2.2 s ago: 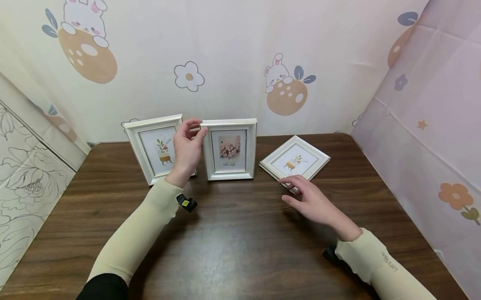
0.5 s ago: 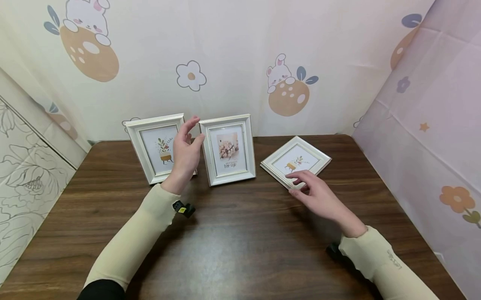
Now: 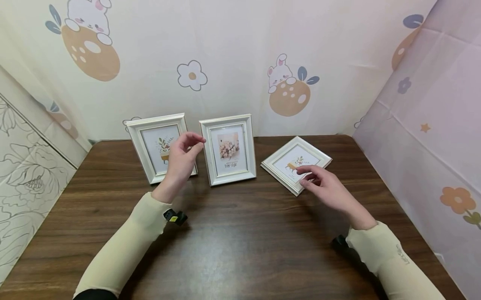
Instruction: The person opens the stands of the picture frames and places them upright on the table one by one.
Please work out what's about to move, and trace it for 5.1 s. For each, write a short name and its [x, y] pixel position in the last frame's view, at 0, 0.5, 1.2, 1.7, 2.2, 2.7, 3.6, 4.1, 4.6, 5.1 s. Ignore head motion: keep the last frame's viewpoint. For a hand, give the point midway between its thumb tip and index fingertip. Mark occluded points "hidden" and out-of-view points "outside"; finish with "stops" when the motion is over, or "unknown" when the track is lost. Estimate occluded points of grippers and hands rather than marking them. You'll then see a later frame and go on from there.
left hand: [209, 141] [213, 156] [221, 175] [229, 188] [230, 196] [233, 196] [213, 175] [211, 174] [205, 170] [202, 169]
right hand: [306, 177] [321, 167] [334, 159] [334, 159] [339, 158] [336, 161] [337, 158] [337, 154] [333, 155] [334, 150]

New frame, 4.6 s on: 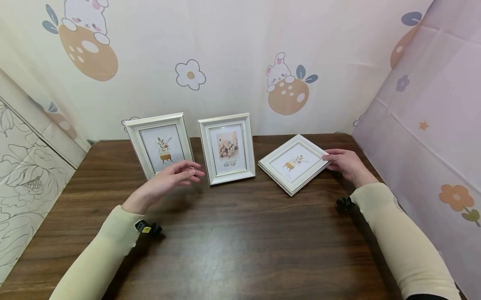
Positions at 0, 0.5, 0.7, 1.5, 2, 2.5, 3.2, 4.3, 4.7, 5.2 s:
white picture frame with potted plant print: [295, 163] [295, 161] [296, 161] [299, 166] [295, 169] [290, 173] [276, 184] [268, 190] [270, 192] [276, 198]
left hand: [203, 170] [201, 168] [204, 171] [216, 181] [219, 186] [222, 187] [224, 179] [237, 187] [238, 189] [240, 191]
right hand: [332, 153] [333, 149] [334, 147] [339, 148] [334, 147] [328, 148] [313, 158] [308, 162] [312, 162] [317, 163]

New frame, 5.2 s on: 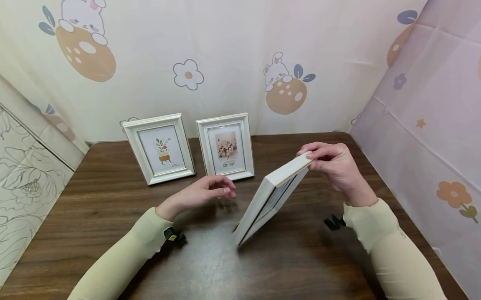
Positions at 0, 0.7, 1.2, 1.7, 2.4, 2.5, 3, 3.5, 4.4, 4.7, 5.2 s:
white picture frame with potted plant print: [275, 197] [292, 207] [289, 204] [289, 204] [289, 203] [290, 203] [295, 208] [297, 212] [299, 195] [295, 183] [301, 164]
left hand: [239, 191] [250, 204] [261, 219] [268, 227] [269, 228] [269, 226] [266, 222] [264, 219] [245, 199] [242, 198] [238, 196]
right hand: [315, 162] [329, 157] [327, 156] [327, 155] [329, 157] [330, 157] [332, 161] [333, 165] [339, 156] [334, 148] [343, 135]

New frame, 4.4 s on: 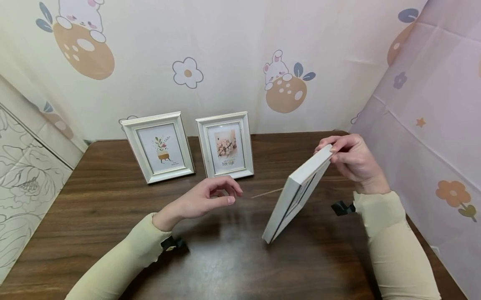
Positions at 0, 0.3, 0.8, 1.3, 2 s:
white picture frame with potted plant print: [298, 194] [294, 182] [301, 163] [305, 147] [301, 147]
left hand: [245, 198] [242, 198] [238, 196] [232, 193] [228, 191]
right hand: [339, 155] [334, 147] [343, 134] [348, 124] [341, 122]

